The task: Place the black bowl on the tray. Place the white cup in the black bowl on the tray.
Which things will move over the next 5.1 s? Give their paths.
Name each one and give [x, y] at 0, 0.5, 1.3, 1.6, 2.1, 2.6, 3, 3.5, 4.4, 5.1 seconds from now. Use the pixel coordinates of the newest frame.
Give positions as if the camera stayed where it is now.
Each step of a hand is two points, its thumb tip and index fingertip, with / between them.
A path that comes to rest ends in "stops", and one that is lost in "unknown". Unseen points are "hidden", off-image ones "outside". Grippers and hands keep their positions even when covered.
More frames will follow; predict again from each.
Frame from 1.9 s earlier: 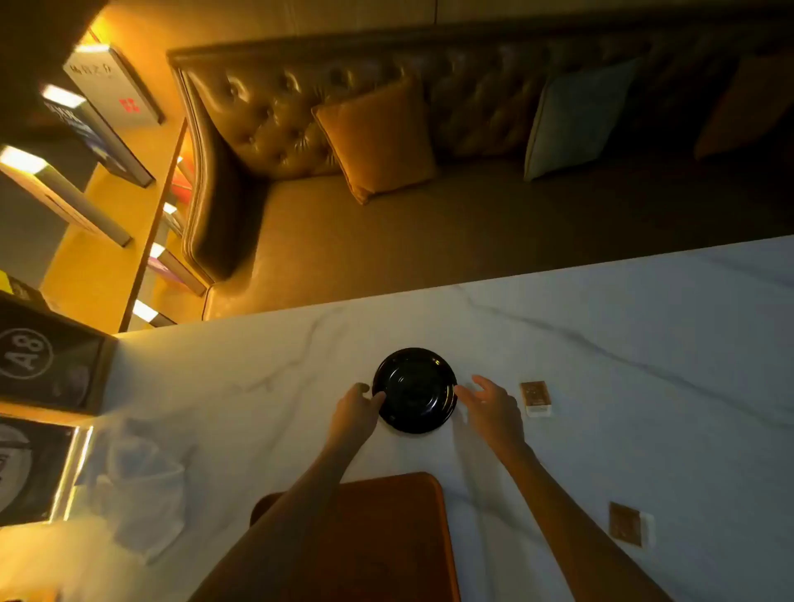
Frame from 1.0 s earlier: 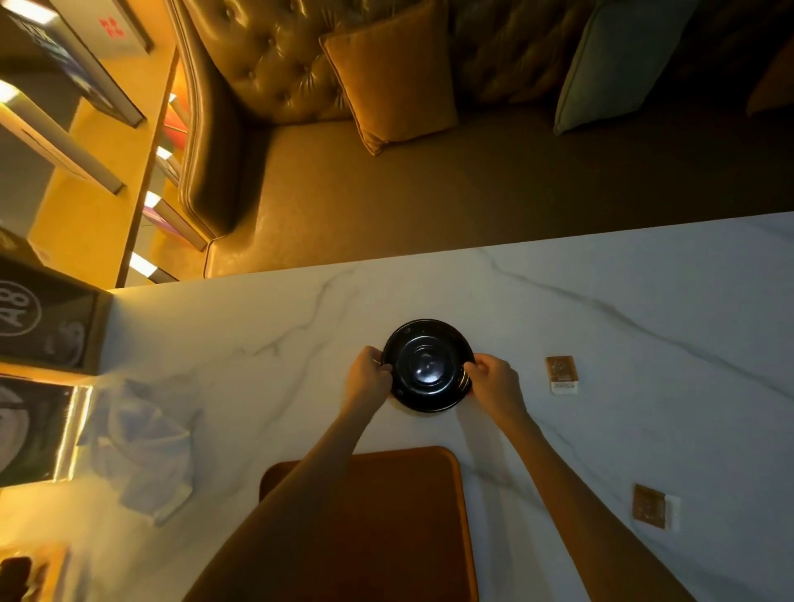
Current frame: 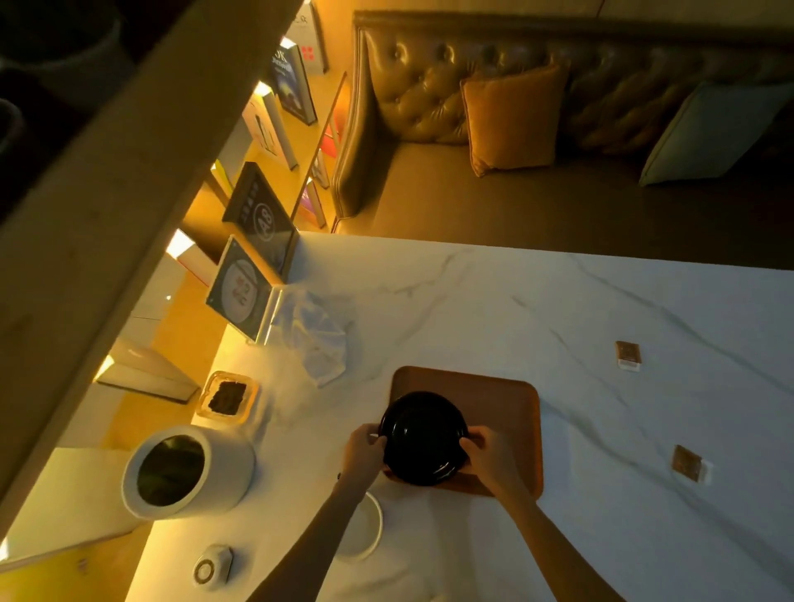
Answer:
black bowl: [423, 437] [421, 438] [432, 423] stops
left hand: [383, 440]/[387, 432] [384, 438]/[390, 433] [400, 423]/[400, 415] [397, 426]/[393, 416] [395, 423]/[394, 420] [394, 425]/[394, 422] [394, 424]/[394, 422] [392, 423]/[391, 420] [312, 552]/[315, 529] [287, 561]/[291, 543]
right hand: [463, 439]/[463, 432] [460, 444]/[460, 436] [469, 432]/[470, 424] [470, 427]/[470, 423] [470, 427]/[469, 426] [468, 427]/[467, 426] [469, 426]/[468, 427] [469, 426]/[467, 427] [463, 566]/[465, 544] [389, 540]/[398, 511]

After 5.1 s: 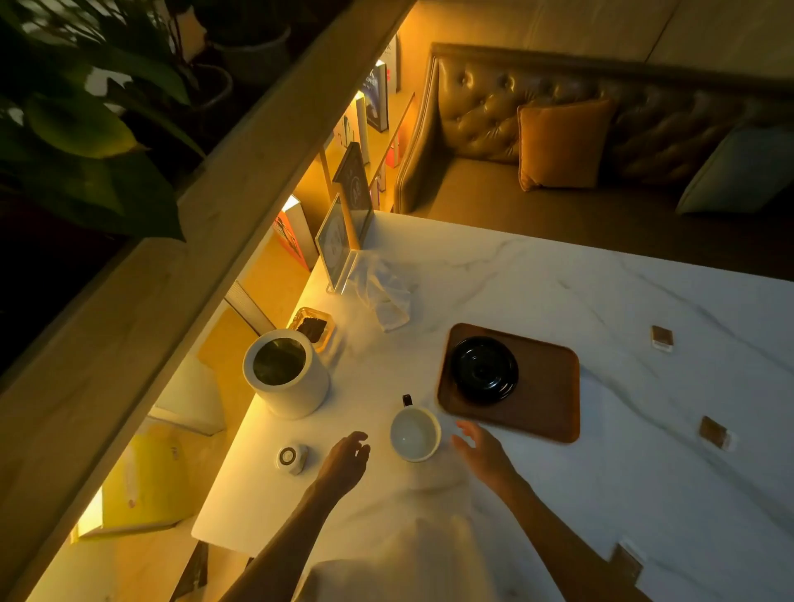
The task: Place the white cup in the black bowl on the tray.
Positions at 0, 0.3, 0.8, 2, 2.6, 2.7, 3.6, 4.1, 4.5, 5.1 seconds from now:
white cup with black handle: [414, 433] [414, 432] [415, 434] [488, 363] stops
left hand: [366, 445]/[366, 437] [392, 437]/[386, 429] [398, 450]/[396, 430] [469, 366]/[466, 355] stops
right hand: [453, 438]/[457, 423] [437, 434]/[441, 412] [427, 439]/[435, 416] [500, 376]/[504, 358] [501, 370]/[505, 353] [502, 369]/[504, 352] [510, 364]/[509, 358] [508, 369]/[508, 363] stops

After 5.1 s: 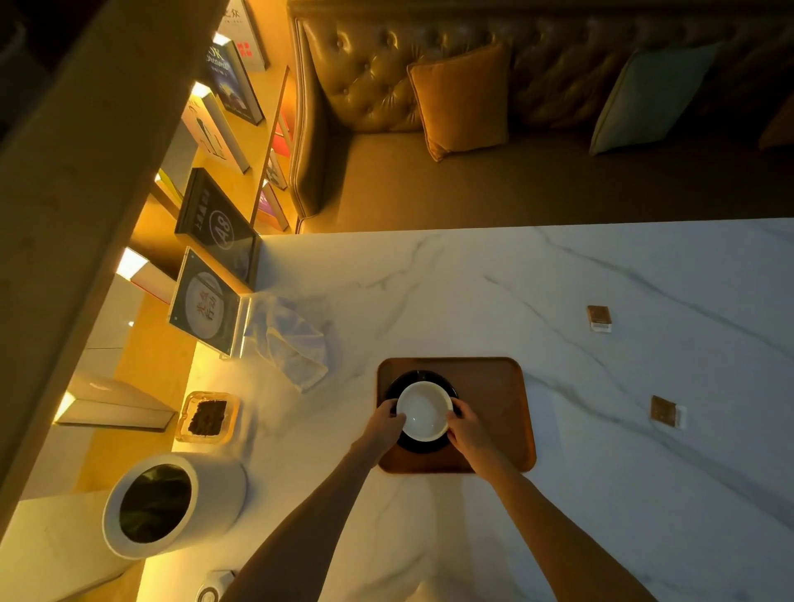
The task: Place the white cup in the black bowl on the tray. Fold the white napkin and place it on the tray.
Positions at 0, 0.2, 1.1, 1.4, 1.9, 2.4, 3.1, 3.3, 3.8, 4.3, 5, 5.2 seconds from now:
white napkin: [289, 343] [289, 343] [289, 343] [289, 343] [289, 343] [286, 342] [313, 352] [335, 361] [550, 366] outside outside outside
left hand: [404, 416]/[395, 400] [393, 420]/[388, 409] [324, 529]/[325, 517] [295, 497]/[299, 488] [272, 402]/[280, 404] [298, 375]/[298, 384] [267, 351]/[276, 332] [269, 338]/[272, 310] [572, 129]/[551, 174] outside outside unknown
right hand: [446, 413]/[447, 401] [458, 418]/[458, 402] [459, 502]/[458, 480] [403, 450]/[401, 435] [309, 372]/[314, 363] [310, 349]/[317, 348] [335, 328]/[349, 304] [372, 316]/[374, 303] [747, 350]/[739, 277] outside outside outside

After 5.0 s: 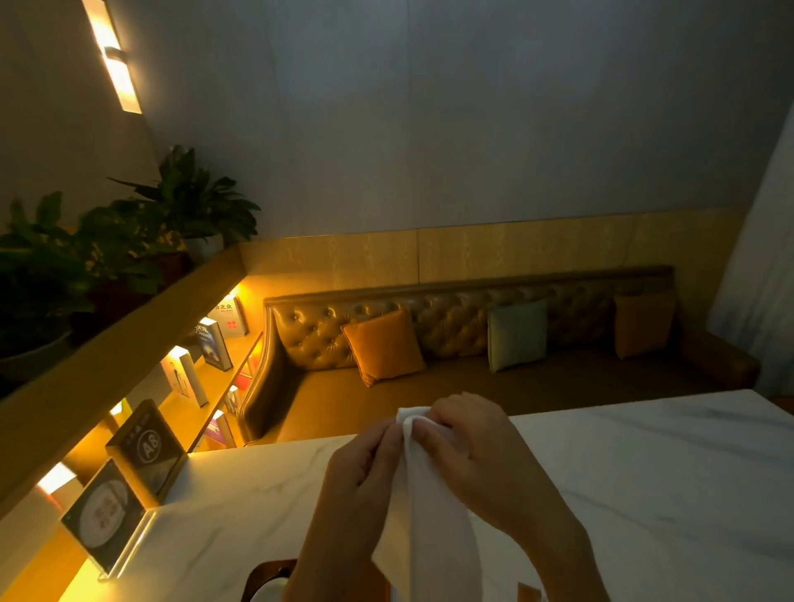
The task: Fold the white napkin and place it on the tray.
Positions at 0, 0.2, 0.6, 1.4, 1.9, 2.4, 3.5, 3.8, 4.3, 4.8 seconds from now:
white napkin: [431, 515] [435, 538] [389, 586] [446, 495] [474, 474] [464, 469] [420, 478] [420, 470] [415, 508] [403, 520]
left hand: [399, 433]/[422, 425] [423, 460]/[433, 438] [381, 480]/[391, 481] [401, 531]/[414, 517] [406, 528]/[400, 529] [366, 500]/[354, 484] [331, 440]/[312, 435] [323, 422]/[306, 417] [311, 469]/[307, 465] [391, 488]/[380, 480]
right hand: [413, 427]/[416, 431] [417, 439]/[419, 446] [370, 478]/[371, 446] [428, 383]/[433, 368] [488, 365]/[487, 347] [523, 376]/[524, 360] [500, 399]/[508, 397] [513, 400]/[527, 399] [505, 455]/[506, 441] [408, 496]/[420, 468]

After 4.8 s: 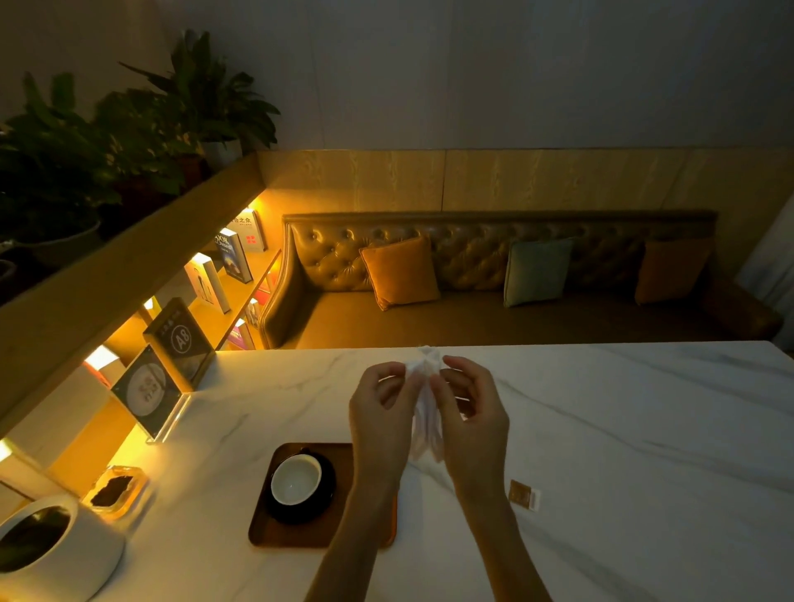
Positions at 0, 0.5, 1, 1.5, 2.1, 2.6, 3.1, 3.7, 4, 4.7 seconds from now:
white napkin: [426, 403] [428, 406] [420, 420] [422, 446] [438, 451] [462, 445] [459, 435] [461, 417] [463, 432] [447, 441]
left hand: [417, 374]/[408, 365] [419, 385]/[422, 377] [380, 395]/[386, 386] [387, 408]/[395, 405] [405, 453]/[405, 425] [399, 438]/[427, 424] [404, 440]/[433, 426] [429, 429]/[427, 399] [430, 419]/[437, 421] [408, 422]/[420, 416]
right hand: [434, 381]/[446, 359] [427, 393]/[439, 370] [439, 382]/[448, 351] [460, 415]/[470, 376] [479, 443]/[484, 390] [503, 421]/[501, 414] [509, 421]/[496, 410] [504, 422]/[496, 386] [499, 409]/[493, 394] [479, 411]/[478, 399]

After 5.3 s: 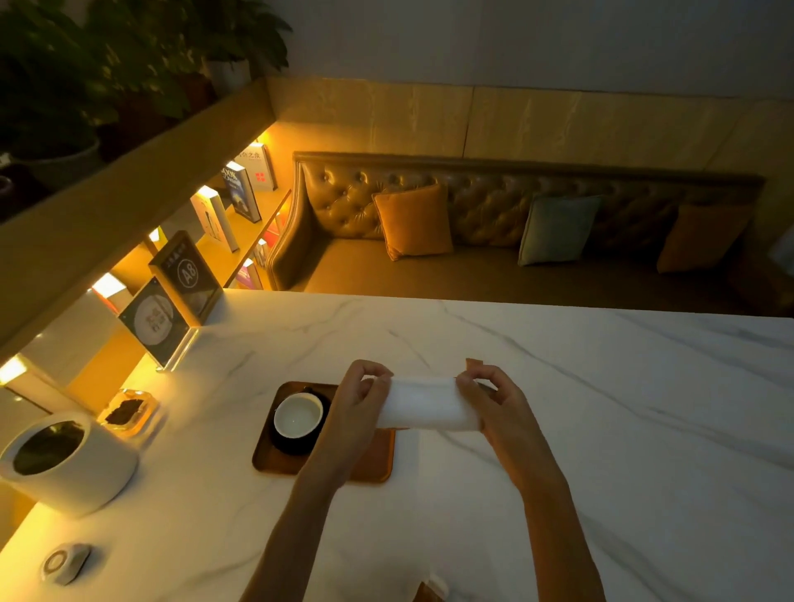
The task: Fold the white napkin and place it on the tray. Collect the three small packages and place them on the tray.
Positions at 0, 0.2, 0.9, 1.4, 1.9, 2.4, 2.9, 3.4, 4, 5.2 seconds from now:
white napkin: [427, 403] [396, 441] [357, 451] stops
small brown packet: [431, 591] [431, 591] [431, 591] [431, 591] [431, 591] [431, 591] [431, 591] [429, 601] [438, 590] [439, 446]
small brown packet: [516, 447] [516, 447] [516, 447] [516, 447] [516, 447] [516, 447] [516, 447] [516, 447] [516, 447] [504, 434]
left hand: [387, 376]/[393, 377] [362, 418]/[367, 419] [327, 435]/[337, 433] [334, 449]/[341, 428] [346, 486]/[343, 445] [350, 480]/[347, 446] [356, 517]/[355, 487] [415, 582]/[408, 586] [432, 585]/[430, 579] [442, 452]/[447, 446]
right hand: [460, 382]/[460, 376] [425, 422]/[424, 417] [375, 435]/[378, 435] [377, 439]/[381, 436] [364, 487]/[370, 452] [360, 478]/[366, 447] [453, 536]/[455, 525] outside [448, 588]/[448, 591] [514, 428]/[520, 440]

